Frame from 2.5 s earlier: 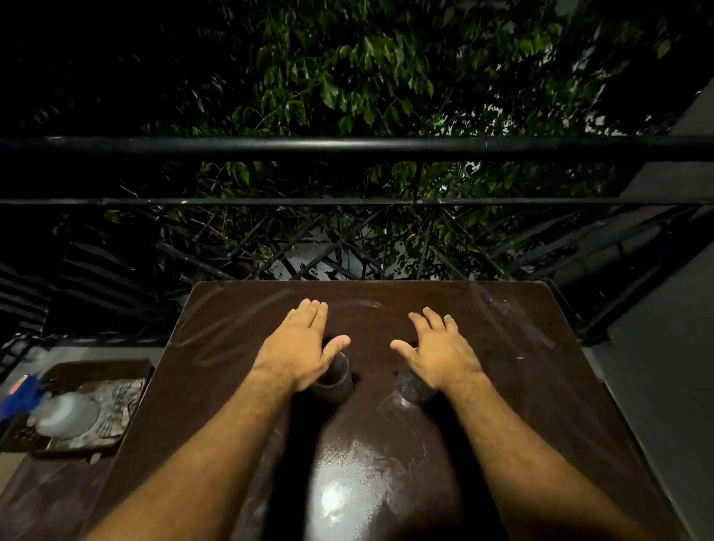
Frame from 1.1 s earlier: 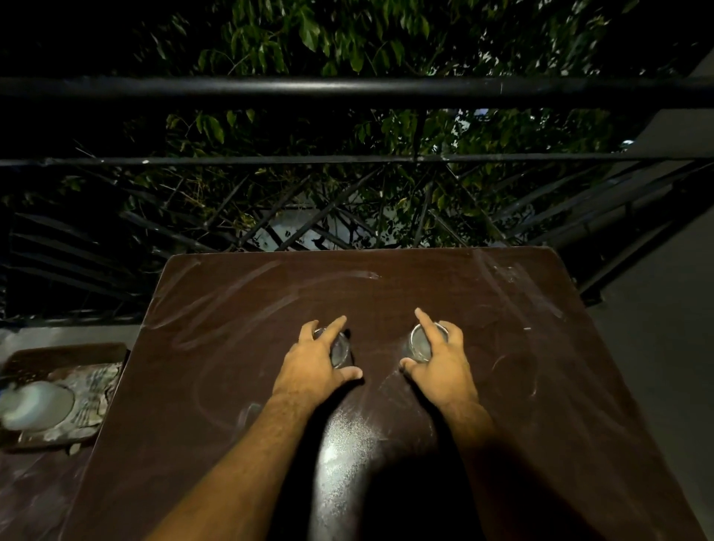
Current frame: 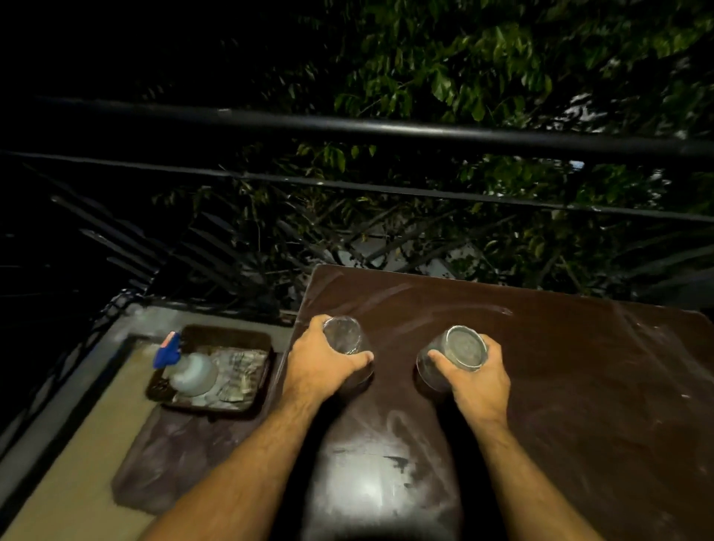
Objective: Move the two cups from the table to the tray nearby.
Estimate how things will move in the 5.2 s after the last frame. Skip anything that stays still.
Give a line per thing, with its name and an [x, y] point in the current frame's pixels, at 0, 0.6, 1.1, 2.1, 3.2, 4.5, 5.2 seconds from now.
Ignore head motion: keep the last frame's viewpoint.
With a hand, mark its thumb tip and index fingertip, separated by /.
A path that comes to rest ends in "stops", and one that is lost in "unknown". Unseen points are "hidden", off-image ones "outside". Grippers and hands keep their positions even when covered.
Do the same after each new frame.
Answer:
clear glass cup: [348, 347] [163, 357] [121, 397] [149, 434] [155, 442] stops
clear glass cup: [454, 355] [241, 345] [194, 396] [194, 439] [214, 443] stops
white spray bottle with blue nozzle: [187, 369] [187, 369] [187, 369] [187, 369] [189, 370] [183, 359] [224, 334]
checkered cloth: [241, 375] [241, 375] [241, 375] [241, 375] [241, 375] [228, 334] [285, 306]
left hand: [368, 353]/[330, 320] [187, 375]/[165, 339] [141, 416]/[131, 389] [164, 447]/[149, 411] [167, 390]/[157, 356] [173, 340]/[171, 335] [222, 315]/[221, 307]
right hand: [423, 352]/[464, 332] [214, 362]/[253, 327] [168, 414]/[207, 378] [168, 459]/[202, 422] [209, 382]/[221, 372] [224, 345]/[228, 324] [288, 305]/[291, 273]

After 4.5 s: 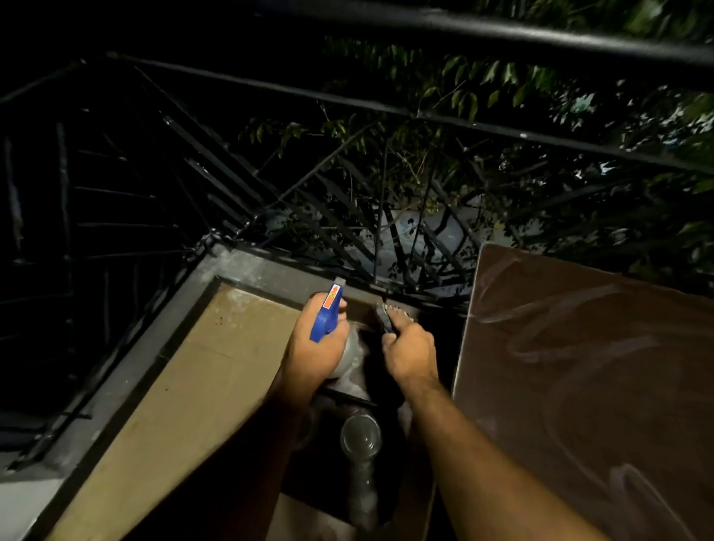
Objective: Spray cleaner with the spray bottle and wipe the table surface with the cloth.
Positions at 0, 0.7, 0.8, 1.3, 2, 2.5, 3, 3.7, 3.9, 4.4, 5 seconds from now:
white spray bottle with blue nozzle: [334, 339] [512, 385] [582, 414] outside outside outside outside outside outside outside outside
checkered cloth: [388, 319] [515, 306] [553, 310] [704, 360] outside outside outside outside outside outside outside
left hand: [341, 323]/[344, 318] [503, 333]/[509, 322] [554, 339]/[555, 329] outside outside outside outside outside outside outside outside
right hand: [390, 334]/[389, 306] [575, 324]/[570, 275] [627, 332]/[619, 281] outside outside outside outside outside outside outside outside

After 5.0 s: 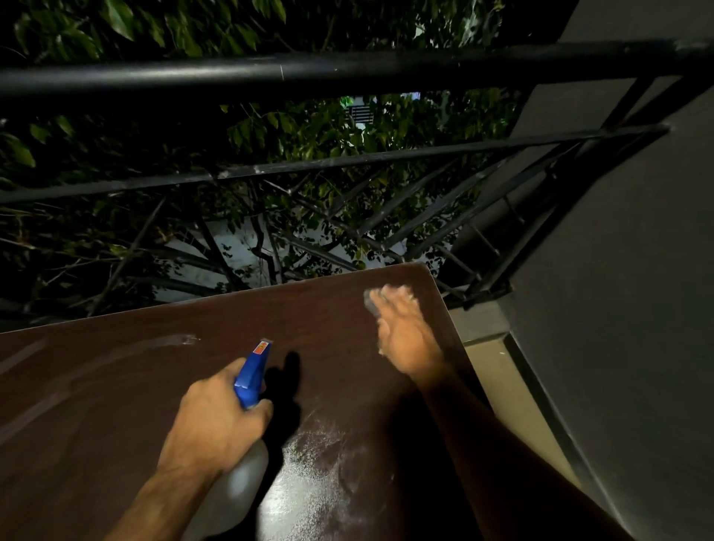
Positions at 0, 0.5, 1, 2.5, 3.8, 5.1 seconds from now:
white spray bottle with blue nozzle: [236, 450] [240, 452] [194, 488] outside outside outside
checkered cloth: [384, 305] [426, 322] [380, 331] [142, 360] outside outside
left hand: [263, 403]/[258, 394] [268, 403]/[259, 399] [221, 437]/[213, 431] outside outside outside
right hand: [384, 315]/[376, 290] [422, 334]/[423, 309] [381, 345]/[375, 319] [141, 374]/[139, 341] outside outside

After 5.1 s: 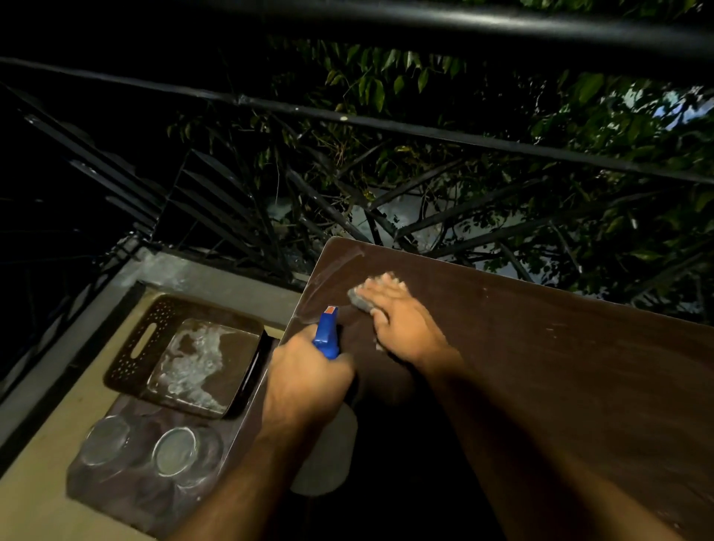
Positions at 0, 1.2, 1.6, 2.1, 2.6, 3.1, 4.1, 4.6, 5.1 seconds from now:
white spray bottle with blue nozzle: [324, 413] [306, 411] [306, 413] [305, 416] [311, 420] [309, 421] [315, 422] outside outside
checkered cloth: [369, 297] [314, 304] [313, 306] [365, 259] [440, 276] [367, 275] [450, 336] [393, 375] [291, 375]
left hand: [342, 358]/[333, 356] [328, 359]/[320, 354] [328, 355]/[320, 349] [327, 360]/[314, 356] [327, 367]/[320, 367] [327, 372]/[318, 372] [334, 376]/[325, 384] [264, 517]/[246, 531] outside
right hand: [376, 314]/[359, 290] [329, 298]/[309, 277] [324, 322]/[303, 300] [369, 266]/[359, 240] [445, 286]/[437, 260] [376, 285]/[361, 261] [463, 355]/[441, 323] [396, 413]/[373, 377] [302, 392]/[282, 357]

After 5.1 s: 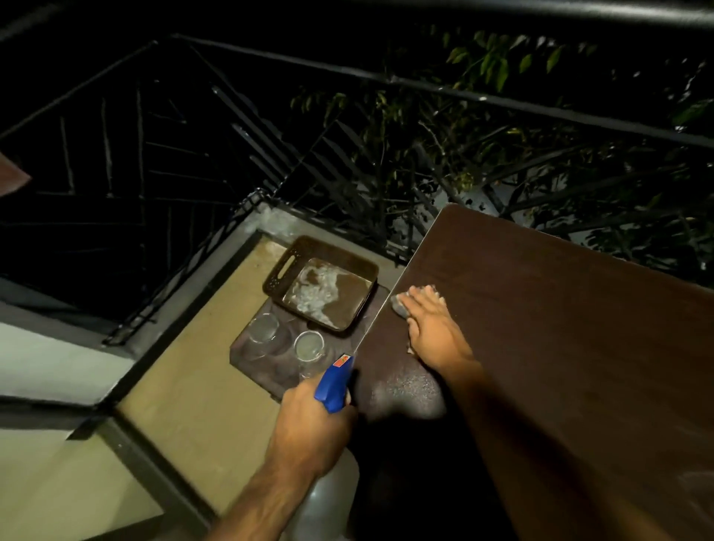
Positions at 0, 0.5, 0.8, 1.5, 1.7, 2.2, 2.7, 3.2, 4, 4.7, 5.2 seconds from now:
white spray bottle with blue nozzle: [327, 460] [299, 448] [277, 473] outside outside outside outside outside outside outside outside
checkered cloth: [408, 305] [395, 332] [385, 352] [468, 370] [418, 442] [542, 418] [482, 529] outside outside [551, 469] [649, 447]
left hand: [342, 410]/[335, 408] [321, 400]/[315, 404] [313, 418]/[309, 418] [342, 487]/[333, 481] [359, 497]/[349, 495] [397, 537]/outside outside outside outside [561, 528]/[559, 511] [553, 504]/[532, 494]
right hand: [415, 319]/[403, 290] [351, 402]/[345, 385] [391, 368]/[385, 331] [470, 393]/[462, 356] [427, 482]/[403, 445] [551, 441]/[542, 399] outside/[485, 502] outside outside [552, 523]/[536, 472] [649, 473]/[661, 431]

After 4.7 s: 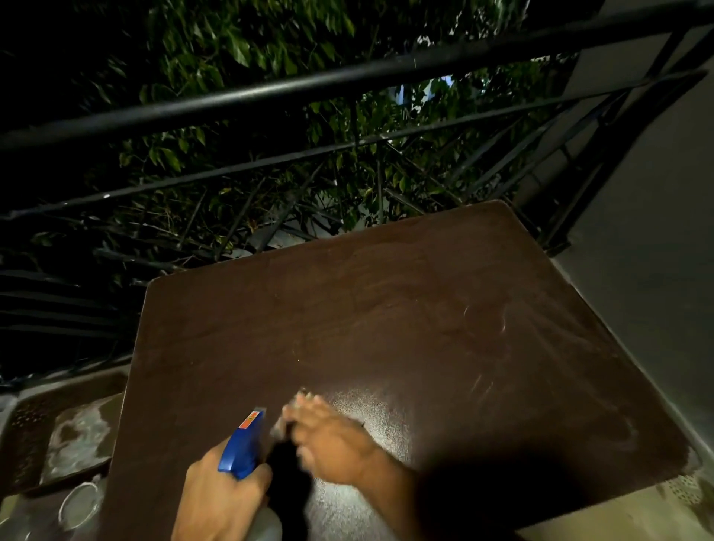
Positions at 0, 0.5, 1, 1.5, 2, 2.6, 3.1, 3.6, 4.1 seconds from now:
white spray bottle with blue nozzle: [248, 485] [206, 506] [189, 497] [195, 513] [285, 511] [373, 450] [396, 412] [396, 398] [394, 401]
checkered cloth: [290, 415] [342, 348] [327, 409] [266, 520] [413, 444] [505, 371] [489, 328] [431, 358] [547, 316]
left hand: [265, 453]/[261, 443] [227, 446]/[215, 452] [212, 448]/[203, 457] [228, 467]/[223, 469] [321, 466]/[313, 469] [399, 410]/[395, 413] [417, 380]/[413, 382] [414, 366]/[410, 367] [409, 375]/[409, 374]
right hand: [307, 449]/[285, 426] [350, 364]/[342, 334] [350, 425]/[331, 396] outside/[252, 535] [413, 487]/[401, 444] [498, 400]/[487, 368] [500, 347]/[483, 324] [440, 382]/[418, 368] [549, 324]/[541, 307]

